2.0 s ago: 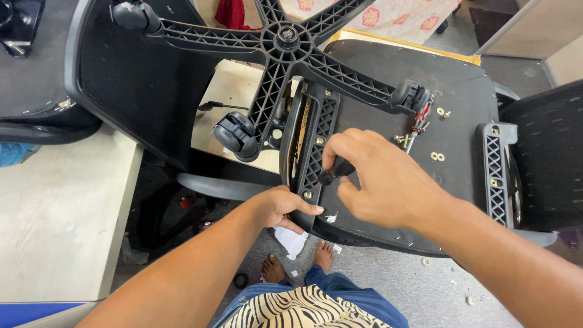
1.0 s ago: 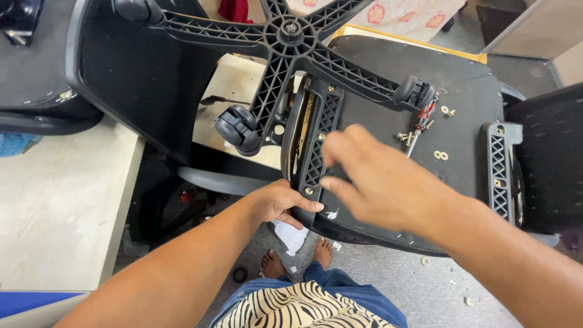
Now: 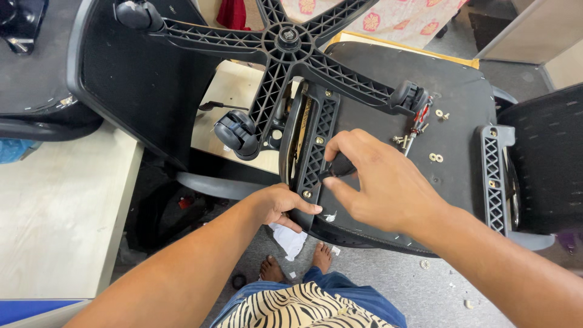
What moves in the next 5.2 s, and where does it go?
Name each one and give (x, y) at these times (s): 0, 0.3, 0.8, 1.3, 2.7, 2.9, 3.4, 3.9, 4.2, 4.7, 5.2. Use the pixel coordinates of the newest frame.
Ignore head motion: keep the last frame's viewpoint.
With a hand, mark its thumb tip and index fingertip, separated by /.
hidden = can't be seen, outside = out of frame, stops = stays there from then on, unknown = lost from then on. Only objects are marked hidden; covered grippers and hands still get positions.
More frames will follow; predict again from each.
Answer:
black-handled screwdriver: (332, 173) (336, 172) (330, 178) (332, 171) (338, 176) (341, 168) (340, 157) (336, 164) (341, 161) (340, 166) (334, 165)
left hand: (319, 211)/(316, 203) (320, 211)/(316, 204) (320, 205)/(316, 196) (308, 197)/(291, 183) (317, 195)/(314, 185) (312, 196)/(314, 186) (308, 197)/(307, 189) (310, 194)/(309, 188) (308, 197)/(308, 189) (313, 194)/(312, 190) (312, 192)/(319, 186)
right hand: (335, 183)/(336, 161) (330, 173)/(334, 159) (330, 169)/(328, 157) (325, 176)/(322, 157) (328, 183)/(339, 169) (333, 168)/(339, 152) (330, 162)/(339, 133) (331, 171)/(341, 148) (332, 167)/(346, 149) (341, 162)/(349, 153) (325, 177)/(328, 159)

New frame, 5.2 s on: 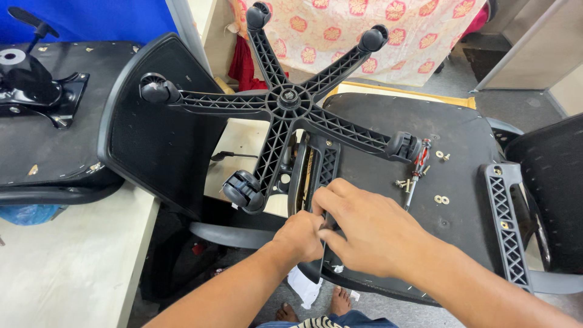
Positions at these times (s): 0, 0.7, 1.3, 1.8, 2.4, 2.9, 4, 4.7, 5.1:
black-handled screwdriver: (331, 221) (388, 179) (362, 223) (361, 221) (357, 216) stops
left hand: (318, 241)/(324, 233) (315, 250)/(310, 248) (319, 248)/(313, 242) (317, 247)/(312, 246) (321, 246)/(310, 245) (317, 253)/(311, 240) (326, 241)/(311, 240) (321, 249)/(311, 242) (324, 242)/(312, 250)
right hand: (323, 234)/(325, 215) (416, 181)/(411, 176) (366, 254)/(375, 223) (362, 254)/(373, 219) (358, 248)/(369, 214) stops

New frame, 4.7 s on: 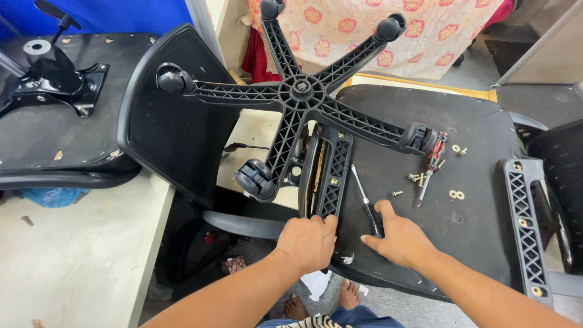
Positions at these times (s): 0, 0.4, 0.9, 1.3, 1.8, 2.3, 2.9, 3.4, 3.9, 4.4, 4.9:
left hand: (332, 240)/(322, 233) (334, 234)/(323, 241) (331, 238)/(319, 240) (329, 242)/(321, 230) (330, 246)/(332, 232) (332, 245)/(330, 238) (333, 238)/(320, 235) (325, 245)/(321, 233) (329, 240)/(323, 237) (342, 223)/(330, 227) (343, 217)/(334, 214)
right hand: (365, 239)/(380, 209) (366, 239)/(381, 211) (365, 240)/(382, 211) (365, 239)/(382, 212) (364, 240)/(381, 212) (364, 239)/(380, 212) (363, 239)/(381, 210) (363, 237)/(383, 211) (364, 238)/(382, 212) (362, 238)/(382, 213) (359, 223)/(388, 211)

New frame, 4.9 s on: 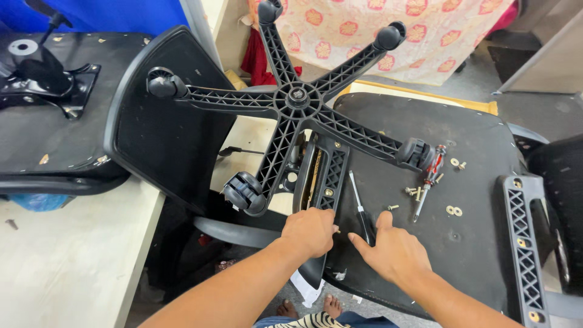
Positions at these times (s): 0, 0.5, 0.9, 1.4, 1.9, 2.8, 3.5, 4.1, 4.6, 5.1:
black-handled screwdriver: (362, 214) (372, 225) (372, 225) (372, 225) (372, 233) (392, 186) (366, 172) (360, 168) (354, 167) (352, 167)
silver screw: (336, 230) (358, 209) (400, 195) (402, 203) stops
left hand: (335, 229)/(327, 226) (356, 207)/(349, 217) (327, 218)/(326, 191) (323, 224)/(323, 195) (316, 225)/(299, 223) (334, 221)/(308, 185) stops
right hand: (352, 236)/(382, 224) (363, 213)/(363, 210) (402, 197)/(403, 193) (362, 247)/(367, 221) (348, 282)/(354, 246) (389, 185)/(398, 176) (352, 160)/(375, 168) (348, 159)/(364, 152) (346, 156)/(365, 159) (346, 161)/(365, 166)

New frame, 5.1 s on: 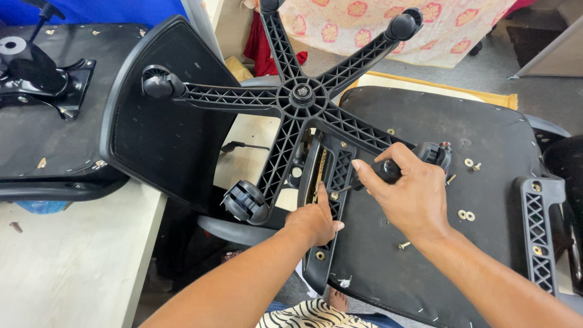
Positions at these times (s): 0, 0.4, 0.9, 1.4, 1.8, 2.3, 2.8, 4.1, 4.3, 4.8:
black-handled screwdriver: (366, 179) (366, 180) (365, 179) (358, 170) (362, 172) (360, 173) (411, 181) (415, 201) (414, 199) (399, 188)
left hand: (340, 225)/(315, 181) (339, 225)/(315, 180) (339, 224)/(314, 180) (340, 228)/(316, 181) (340, 229)/(315, 181) (337, 203)/(331, 197) (335, 204)/(334, 203) (337, 193)/(339, 191) (335, 197)/(338, 195) (335, 206)/(333, 184)
right hand: (358, 167)/(379, 173) (356, 167)/(378, 170) (355, 165)/(377, 169) (342, 166)/(362, 159) (350, 178)/(358, 168) (346, 173)/(357, 164) (416, 157)/(425, 164) (423, 182)/(429, 187) (420, 181)/(426, 185) (396, 192)/(407, 180)

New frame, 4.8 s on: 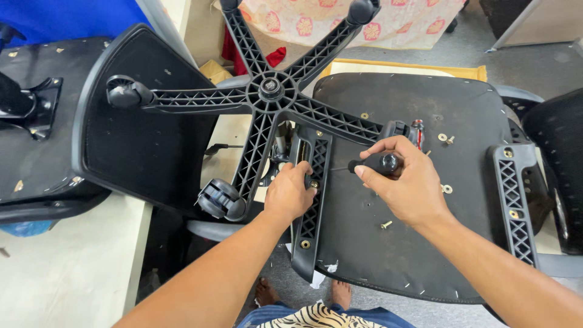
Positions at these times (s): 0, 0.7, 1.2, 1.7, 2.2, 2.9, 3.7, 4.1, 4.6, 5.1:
black-handled screwdriver: (364, 166) (334, 159) (327, 155) (316, 145) (316, 146) (316, 145) (313, 157) (312, 158) (303, 158) (311, 160)
left hand: (313, 192)/(308, 171) (308, 198)/(304, 165) (308, 199)/(304, 165) (307, 196)/(297, 157) (311, 201)/(298, 163) (316, 209)/(300, 200) (318, 186)/(306, 166) (313, 177)/(308, 175) (304, 214)/(288, 174) (321, 174)/(314, 170)
right hand: (360, 170)/(372, 157) (332, 150)/(344, 138) (323, 150)/(337, 137) (306, 145)/(317, 131) (303, 150)/(311, 148) (291, 137)/(307, 154) (300, 142)/(314, 159) (297, 123)/(298, 128) (279, 136)/(295, 149) (291, 128)/(297, 138)

